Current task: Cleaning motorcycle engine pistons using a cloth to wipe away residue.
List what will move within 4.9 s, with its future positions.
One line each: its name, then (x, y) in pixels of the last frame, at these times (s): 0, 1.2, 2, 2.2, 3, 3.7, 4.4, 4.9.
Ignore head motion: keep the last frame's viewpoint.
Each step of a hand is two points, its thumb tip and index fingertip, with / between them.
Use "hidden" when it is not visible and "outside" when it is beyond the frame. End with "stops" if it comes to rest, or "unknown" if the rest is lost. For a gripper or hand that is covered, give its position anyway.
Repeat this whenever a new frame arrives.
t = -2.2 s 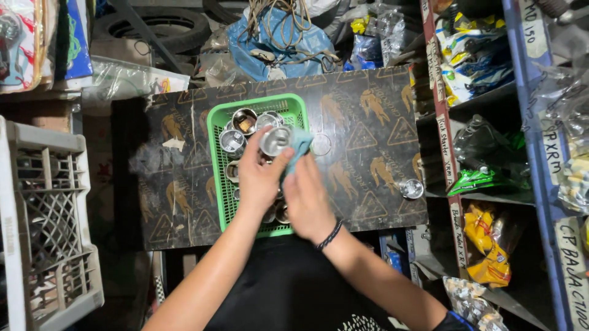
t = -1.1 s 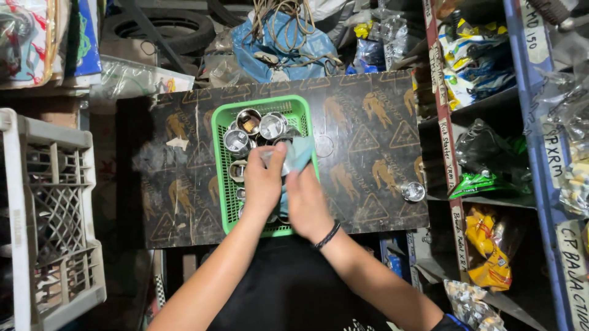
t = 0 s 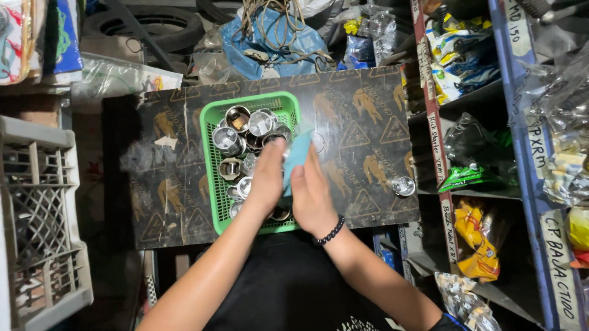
light blue cloth: (297, 156) (312, 145) (288, 145) (287, 156) (298, 159) (284, 172) (280, 166) (276, 171)
left hand: (282, 144)/(284, 140) (296, 151)/(303, 145) (279, 159)/(289, 145) (278, 137)/(280, 136) (286, 145)/(296, 166) (284, 158)/(293, 179) (277, 156)/(285, 176) (267, 146)/(274, 164)
right hand: (300, 169)/(300, 138) (318, 178)/(323, 132) (284, 196)/(297, 137) (286, 197)/(295, 143) (306, 150)/(299, 149) (285, 188)/(279, 150) (282, 164)/(277, 151) (266, 170)/(276, 148)

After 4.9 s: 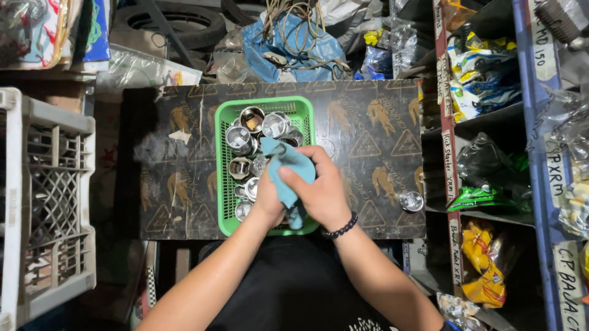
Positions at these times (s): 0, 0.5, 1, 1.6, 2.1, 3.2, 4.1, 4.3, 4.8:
silver engine piston: hidden (283, 171) (278, 171) (277, 162) (276, 155) (282, 156) (278, 157) (286, 156) hidden
light blue cloth: (290, 172) (295, 164) (291, 170) (292, 161) (287, 159) (293, 165) (291, 167) (298, 161) (278, 166)
left hand: (282, 147)/(288, 165) (282, 147)/(290, 166) (265, 146)/(279, 169) (263, 135)/(280, 148) (261, 139)/(279, 144) (266, 140)/(286, 149) (264, 140)/(282, 149) (272, 139)/(290, 151) (278, 143)/(298, 151)
right hand: (280, 170)/(292, 149) (301, 151)/(295, 155) (291, 169)/(290, 150) (291, 171)/(288, 154) (282, 178)/(298, 139) (286, 188)/(305, 146) (285, 191)/(304, 147) (289, 187)/(312, 145) (283, 205)/(281, 163)

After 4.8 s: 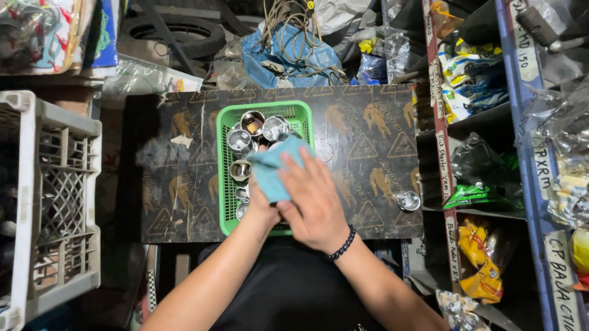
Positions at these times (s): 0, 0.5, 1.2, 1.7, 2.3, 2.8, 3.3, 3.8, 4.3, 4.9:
silver engine piston: hidden hidden (277, 168) (283, 165) (289, 162) hidden hidden hidden hidden hidden
light blue cloth: (275, 168) (288, 157) (293, 157) (283, 173) (300, 158) (282, 178) (283, 164) (300, 158) (288, 192) (295, 164)
left hand: (275, 148)/(294, 156) (268, 148)/(289, 151) (267, 145)/(287, 154) (258, 152)/(279, 159) (240, 183)/(260, 184) (244, 176)/(265, 176) (244, 178)/(265, 178) (243, 181)/(264, 180) (243, 168)/(265, 164) (238, 179)/(260, 175)
right hand: (280, 206)/(278, 165) (283, 191)/(294, 150) (290, 186)/(297, 154) (285, 202)/(288, 166) (303, 182)/(307, 148) (288, 204)/(290, 166) (290, 190)/(289, 155) (304, 177)/(309, 145) (289, 221)/(297, 180) (297, 189)/(303, 154)

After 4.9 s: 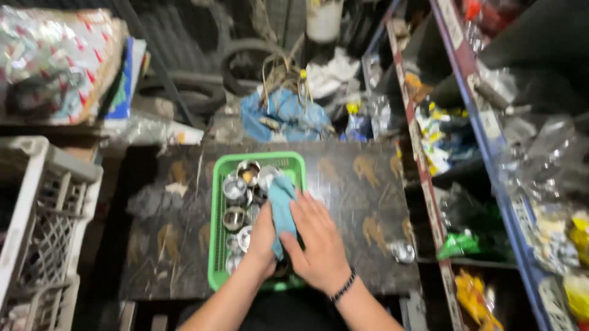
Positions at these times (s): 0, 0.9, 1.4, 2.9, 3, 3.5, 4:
light blue cloth: (282, 210) (267, 224) (280, 203) (285, 195) (284, 194) (296, 197) (278, 201)
left hand: (226, 227)/(247, 224) (251, 196)/(276, 196) (259, 191)/(272, 185) (273, 204)/(271, 191) (270, 203)/(270, 189) (276, 207)/(281, 205) (273, 209)/(272, 202)
right hand: (283, 233)/(289, 202) (270, 249)/(273, 216) (276, 226)/(288, 194) (282, 224)/(292, 195) (282, 223)/(290, 196) (290, 212)/(297, 189) (274, 230)/(279, 203)

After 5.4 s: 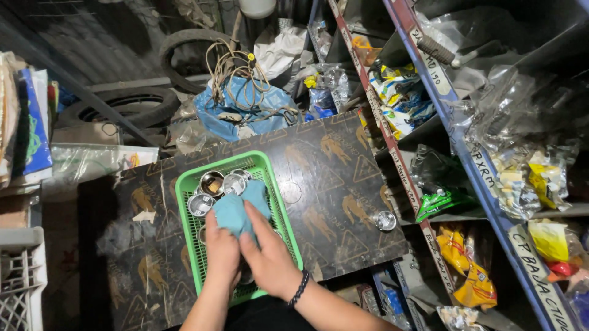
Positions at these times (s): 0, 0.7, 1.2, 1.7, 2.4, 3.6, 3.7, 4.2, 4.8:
silver engine piston: hidden hidden (249, 217) (261, 230) (263, 234) (267, 221) (268, 223) (253, 205) (273, 217)
light blue cloth: (239, 209) (238, 210) (253, 199) (253, 201) (260, 201) (279, 214) (282, 216) (273, 197) (280, 201)
left hand: (229, 231)/(228, 205) (234, 222)/(231, 206) (255, 218)/(251, 207) (249, 217)/(262, 215) (254, 223)/(262, 211) (264, 241)/(256, 211) (258, 239)/(260, 208) (264, 221)/(240, 201) (272, 230)/(269, 220)
right hand: (242, 237)/(246, 206) (239, 241)/(243, 207) (261, 215)/(262, 198) (282, 203)/(256, 202) (271, 223)/(263, 212) (288, 211)/(279, 202) (288, 206)/(274, 205) (269, 228)/(270, 208) (298, 208)/(274, 204)

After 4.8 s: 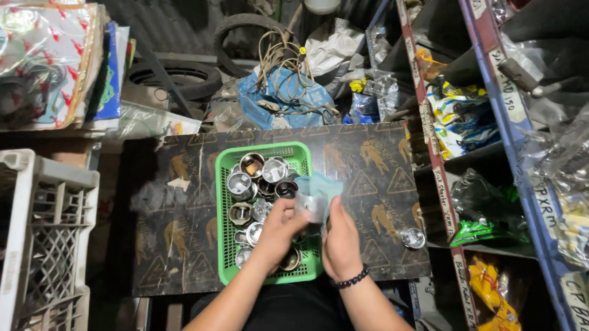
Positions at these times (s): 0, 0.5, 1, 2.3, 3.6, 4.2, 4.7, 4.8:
silver engine piston: (310, 205) (296, 189) (306, 204) (288, 207) (235, 209) (232, 212) (257, 207) (274, 210)
light blue cloth: (321, 191) (318, 188) (321, 191) (305, 234) (284, 216) (284, 218) (272, 209) (298, 242)
left hand: (307, 218)/(304, 208) (303, 205)/(284, 183) (319, 212)/(293, 186) (294, 226)/(284, 192) (236, 221)/(224, 201) (236, 220)/(222, 205) (266, 212)/(256, 191) (282, 211)/(279, 188)
right hand: (338, 201)/(314, 192) (324, 201)/(307, 188) (328, 214)/(311, 200) (312, 203)/(302, 207) (227, 218)/(242, 205) (233, 216)/(246, 211) (260, 205)/(263, 199) (277, 204)/(279, 196)

